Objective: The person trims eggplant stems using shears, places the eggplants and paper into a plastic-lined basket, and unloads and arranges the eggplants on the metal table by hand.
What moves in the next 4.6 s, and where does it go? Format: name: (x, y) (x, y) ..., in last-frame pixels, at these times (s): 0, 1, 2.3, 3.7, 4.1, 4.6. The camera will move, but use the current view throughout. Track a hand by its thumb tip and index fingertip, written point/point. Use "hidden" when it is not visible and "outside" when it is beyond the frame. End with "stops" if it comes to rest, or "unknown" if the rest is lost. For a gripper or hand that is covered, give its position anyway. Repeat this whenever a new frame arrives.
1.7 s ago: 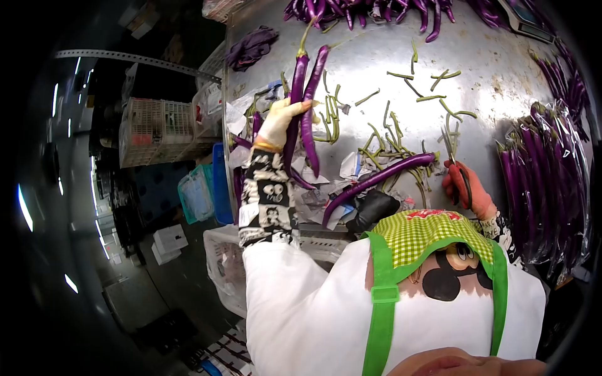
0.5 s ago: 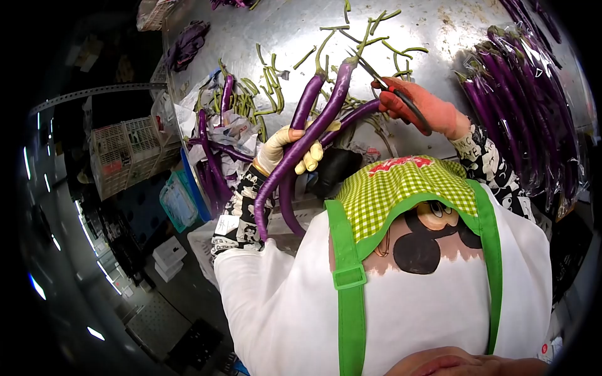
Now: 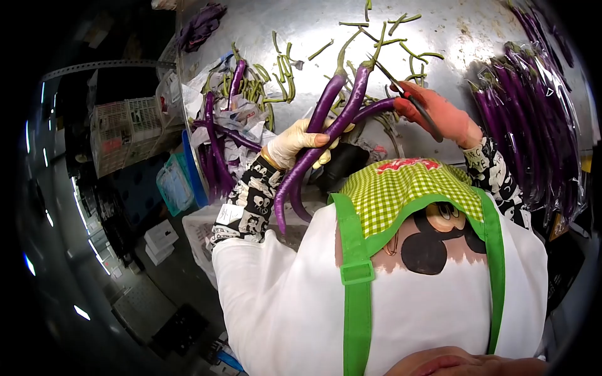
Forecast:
red-handled shears: (403, 92) (408, 103) (422, 105) (411, 96) (410, 98) (415, 101)
pair of long purple eggplants: (318, 139) (312, 138) (327, 114) stops
thick curved purple eggplant: (236, 83) (236, 83) (241, 75) (336, 92) (329, 105) (318, 119)
left hand: (328, 138)/(345, 128) (326, 143)/(326, 134) (253, 83)/(240, 77) (354, 82)/(346, 60) (355, 89)/(347, 59) (347, 92)/(362, 61)
right hand: (396, 104)/(390, 91) (408, 117)/(406, 110) (412, 111)/(412, 108) (400, 107)/(401, 87) (405, 104)/(394, 90) (406, 110)/(402, 104)

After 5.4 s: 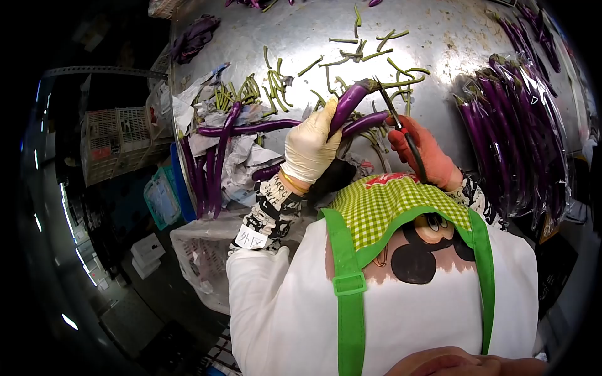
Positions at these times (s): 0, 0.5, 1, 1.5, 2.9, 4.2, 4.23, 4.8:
red-handled shears: (397, 122) (412, 113) (411, 115) (409, 115) (430, 123) stops
pair of long purple eggplants: (316, 131) (316, 131) (316, 131) (316, 131) (304, 130) (356, 46) (357, 43) outside
thick curved purple eggplant: (325, 133) (334, 128) (334, 129) (337, 124) (289, 97) (328, 36) (331, 41) outside
long purple eggplant: (360, 125) (360, 125) (360, 125) (360, 125) (360, 125) (359, 69) (361, 67) (418, 24)
left hand: (337, 126)/(336, 100) (285, 161)/(283, 149) (297, 162)/(287, 154) (299, 149)/(291, 145) (289, 144)/(284, 136) (366, 108)/(337, 60) (370, 108)/(341, 60) (318, 3)/outside
right hand: (390, 135)/(387, 125) (409, 118)/(400, 125) (409, 118)/(402, 127) (407, 119)/(402, 130) (376, 129)/(363, 134) (339, 82)/(325, 64) (343, 80)/(331, 64) (400, 22)/(388, 7)

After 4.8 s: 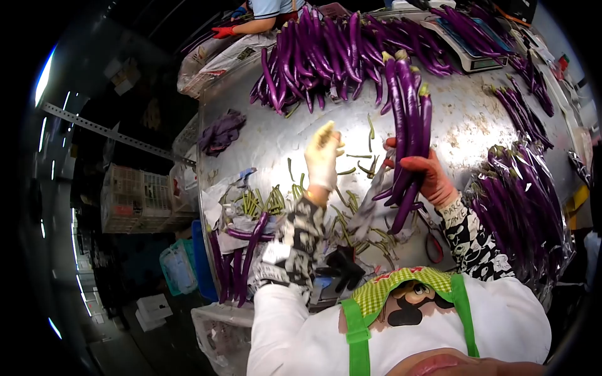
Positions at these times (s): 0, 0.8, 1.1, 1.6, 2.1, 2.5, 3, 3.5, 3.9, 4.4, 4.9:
pair of long purple eggplants: (412, 136) (407, 130) (400, 142) (409, 134) (408, 64) hidden hidden hidden hidden hidden hidden
thick curved purple eggplant: (399, 127) (397, 121) (390, 137) (399, 132) (398, 61) hidden hidden hidden hidden hidden hidden
long purple eggplant: (422, 155) (416, 159) (412, 171) (424, 156) (414, 81) hidden hidden hidden hidden hidden hidden
slender purple eggplant: (250, 249) (250, 249) (250, 249) (250, 249) (250, 249) (250, 249) (256, 235) (254, 233) (253, 226) (331, 256) (392, 237)
slender purple eggplant: (263, 238) (263, 238) (263, 238) (263, 238) (263, 238) (263, 238) (263, 238) (268, 246) (271, 251) (354, 224) (394, 223)
left hand: (337, 133)/(332, 124) (353, 117)/(358, 119) (387, 156)/(387, 146) (344, 164)/(340, 156) (391, 143)/(382, 119) (357, 197)/(361, 185) (262, 245)/(243, 236) (261, 238)/(252, 247) (256, 239)/(252, 241) (352, 272)/(348, 248) (326, 278)/(301, 264)
right hand: (407, 160)/(397, 139) (416, 133)/(394, 123) (411, 146)/(382, 136) (416, 143)/(396, 134) (391, 46)/(392, 41) (392, 117)/(402, 110) (321, 239)/(314, 220) (378, 236)/(377, 221) (388, 251)/(385, 235) (344, 294)/(341, 248) (381, 255)/(382, 227)

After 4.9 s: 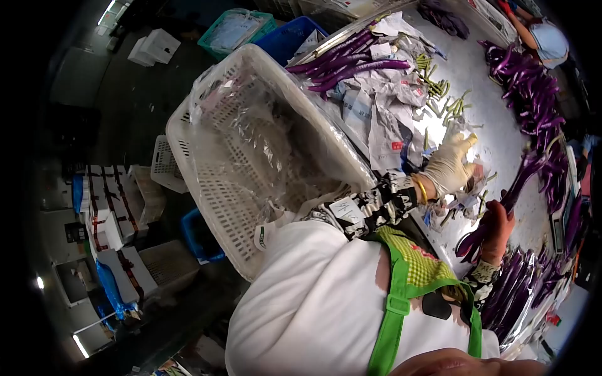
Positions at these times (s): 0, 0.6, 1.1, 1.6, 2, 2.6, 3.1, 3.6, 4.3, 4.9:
slender purple eggplant: (508, 202) (483, 189) (368, 82) (370, 89) (378, 91) (415, 76) (486, 153) (499, 206) (490, 201) (261, 162)
slender purple eggplant: (503, 199) (481, 179) (378, 75) (377, 81) (386, 81) (423, 64) (484, 143) (497, 193) (484, 188) (253, 161)
bunch of purple eggplants: (340, 62) (340, 62) (352, 59) (356, 70) (364, 72) (417, 51) (476, 125) (495, 179) (476, 176) (248, 158)
left hand: (473, 166)/(472, 138) (362, 96)/(359, 90) (352, 60)/(334, 47) (358, 63)/(341, 66) (371, 60)/(365, 66) (423, 56)/(418, 35) (487, 144)/(466, 121) (503, 205)/(479, 174) (473, 236)/(460, 170) (251, 167)/(255, 159)
right hand: (496, 202)/(500, 191) (491, 177)/(482, 160) (362, 65)/(360, 66) (362, 78)/(362, 71) (372, 79)/(370, 74) (410, 69)/(414, 52) (495, 138)/(488, 120) (507, 198)/(504, 176) (479, 208)/(483, 178) (239, 165)/(246, 136)

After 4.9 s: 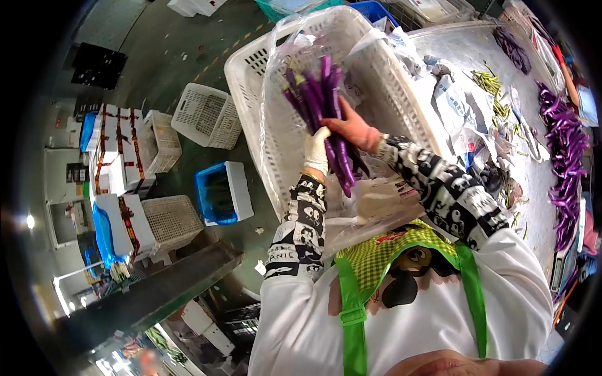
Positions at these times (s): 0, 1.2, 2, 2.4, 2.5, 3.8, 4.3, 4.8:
printed paper leaflet: (381, 199) (381, 210) (351, 204) (394, 171) (430, 161) (542, 207) stops
black glove: (491, 177) (491, 177) (491, 177) (491, 177) (491, 177) (491, 177) (528, 216) (534, 210)
crumpled grey newspaper: (464, 120) (464, 120) (464, 120) (464, 120) (464, 120) (464, 120) (464, 120) (464, 107)
left hand: (326, 128)/(329, 121) (347, 216)/(341, 210) (265, 184)/(276, 175) (407, 114)/(435, 104) (400, 99)/(435, 93) (483, 179)/(494, 171) (514, 217)/(514, 208) (512, 206)/(504, 200)
right hand: (323, 122)/(331, 94) (371, 141)/(366, 124) (382, 113)/(378, 103) (393, 178)/(395, 118) (430, 171)/(429, 137) (524, 216)/(541, 209) (536, 225)/(542, 220) (498, 154)/(499, 133)

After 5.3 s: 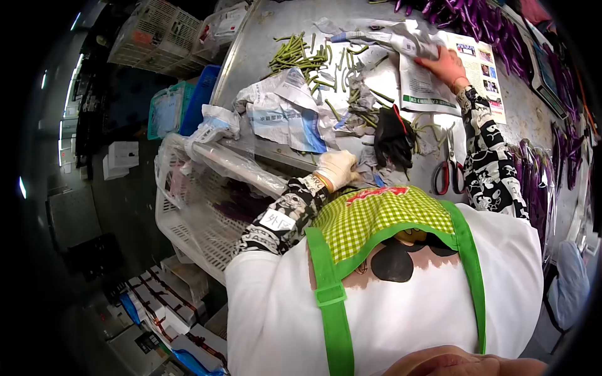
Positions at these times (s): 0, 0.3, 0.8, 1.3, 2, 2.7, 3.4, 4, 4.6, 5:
printed paper leaflet: (453, 77) (456, 74) (424, 41) (290, 52) (291, 118) (294, 116) (227, 68) (251, 108) (279, 98) (223, 93)
black glove: (394, 137) (394, 137) (394, 137) (394, 137) (394, 137) (394, 137) (418, 108) (419, 75) stops
crumpled newspaper with blue print: (282, 113) (292, 112) (271, 89) (260, 99) (333, 143) (341, 132) (252, 100) (278, 128) (313, 132) (241, 150)
crumpled grey newspaper: (414, 42) (417, 41) (442, 22) (293, 15) (321, 102) (319, 102) (245, 79) (273, 108) (292, 92) (235, 112)
torn white and blue paper strip: (357, 38) (357, 38) (357, 38) (357, 38) (357, 38) (391, 20) (429, 87) (424, 95) stops
left hand: (360, 179)/(349, 163) (298, 109)/(280, 105) (260, 90)/(248, 85) (272, 79)/(269, 73) (329, 167)/(338, 139) (342, 140)/(345, 128) (247, 106)/(241, 76) (270, 114)/(273, 105) (315, 118)/(319, 108) (218, 120)/(214, 114)
right hand: (419, 61)/(436, 45) (437, 77)/(444, 69) (433, 42)/(442, 26) (298, 111)/(285, 100) (418, 69)/(416, 65) (408, 35)/(416, 34) (435, 85)/(437, 81) (375, 123)/(385, 117) (382, 81)/(377, 76) (332, 76)/(326, 66)

